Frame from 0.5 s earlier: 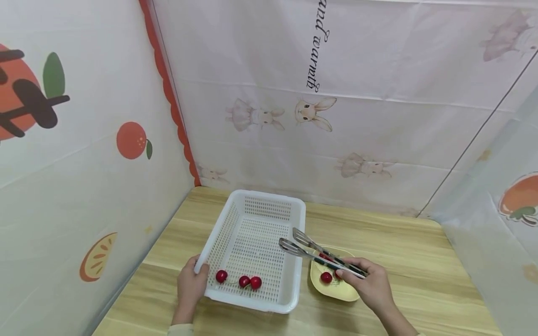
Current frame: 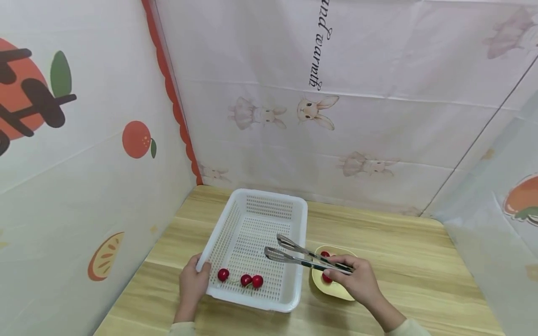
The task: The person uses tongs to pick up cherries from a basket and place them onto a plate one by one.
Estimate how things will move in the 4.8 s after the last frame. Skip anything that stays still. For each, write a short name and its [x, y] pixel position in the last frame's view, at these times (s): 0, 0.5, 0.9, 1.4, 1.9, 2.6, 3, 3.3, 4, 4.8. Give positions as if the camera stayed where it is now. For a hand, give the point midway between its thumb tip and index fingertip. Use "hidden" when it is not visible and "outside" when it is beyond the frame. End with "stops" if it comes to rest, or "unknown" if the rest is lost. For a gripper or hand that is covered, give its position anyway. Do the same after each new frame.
metal tongs: [310, 259] [301, 263] [297, 263] [289, 269] [282, 272] [274, 274] stops
right hand: [322, 267] [312, 267] [308, 265] [298, 269] [289, 270] [281, 271] [280, 270] [279, 270] [289, 272] [285, 270]

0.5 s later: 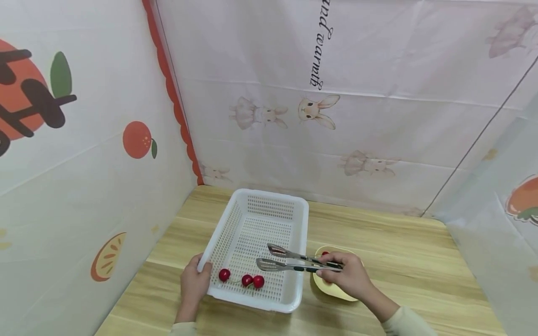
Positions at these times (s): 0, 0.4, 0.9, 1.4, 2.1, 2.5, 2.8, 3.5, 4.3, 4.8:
metal tongs: [302, 263] [299, 263] [290, 270] [283, 273] [275, 274] [275, 274] [274, 275] [277, 273] [275, 272] [271, 268]
red cherry: [247, 280] [247, 280] [247, 280] [247, 280] [241, 282] [237, 284] stops
right hand: [313, 267] [309, 266] [299, 269] [290, 271] [282, 272] [282, 270] [280, 270] [290, 273] [286, 271] [283, 266]

